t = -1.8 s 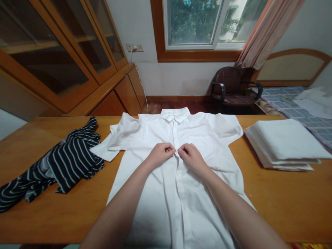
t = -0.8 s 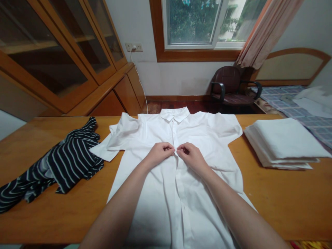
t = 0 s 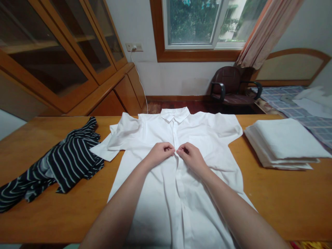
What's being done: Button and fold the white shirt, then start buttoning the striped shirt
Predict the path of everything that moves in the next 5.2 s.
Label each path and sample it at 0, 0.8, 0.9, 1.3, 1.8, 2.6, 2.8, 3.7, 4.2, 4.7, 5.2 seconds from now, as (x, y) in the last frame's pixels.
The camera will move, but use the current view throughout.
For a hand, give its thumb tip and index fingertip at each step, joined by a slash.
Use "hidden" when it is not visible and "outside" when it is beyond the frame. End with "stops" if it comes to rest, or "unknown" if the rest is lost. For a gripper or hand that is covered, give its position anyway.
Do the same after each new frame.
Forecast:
white button-up shirt: (177, 178) (177, 178) (177, 178) (177, 178) (177, 177) (177, 169) stops
left hand: (175, 151)/(174, 154) (175, 151)/(175, 154) (174, 151)/(174, 154) (169, 145)/(172, 142) (171, 147)/(172, 138) (170, 139)/(171, 130) (166, 137)/(169, 133) (170, 154)/(172, 143) (162, 158)/(166, 151) stops
right hand: (179, 150)/(179, 152) (180, 149)/(177, 149) (178, 151)/(176, 149) (175, 156)/(174, 149) (182, 152)/(179, 145) (189, 145)/(188, 135) (189, 143)/(188, 133) (185, 184)/(181, 169) (198, 173)/(192, 168) (177, 169)/(181, 166) (186, 164)/(182, 154)

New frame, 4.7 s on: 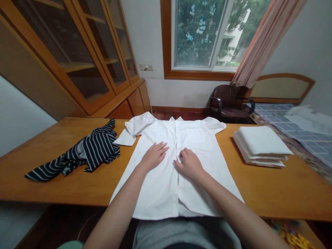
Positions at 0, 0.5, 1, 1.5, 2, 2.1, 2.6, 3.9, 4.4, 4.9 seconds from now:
left hand: (165, 154)/(170, 148) (165, 153)/(169, 148) (172, 144)/(173, 146) (174, 149)/(176, 151) (176, 153)/(177, 154) (176, 154)/(176, 154) (176, 153)/(175, 155) (177, 151)/(177, 153) stops
right hand: (177, 161)/(180, 159) (184, 157)/(181, 150) (180, 156)/(179, 151) (182, 153)/(179, 153) stops

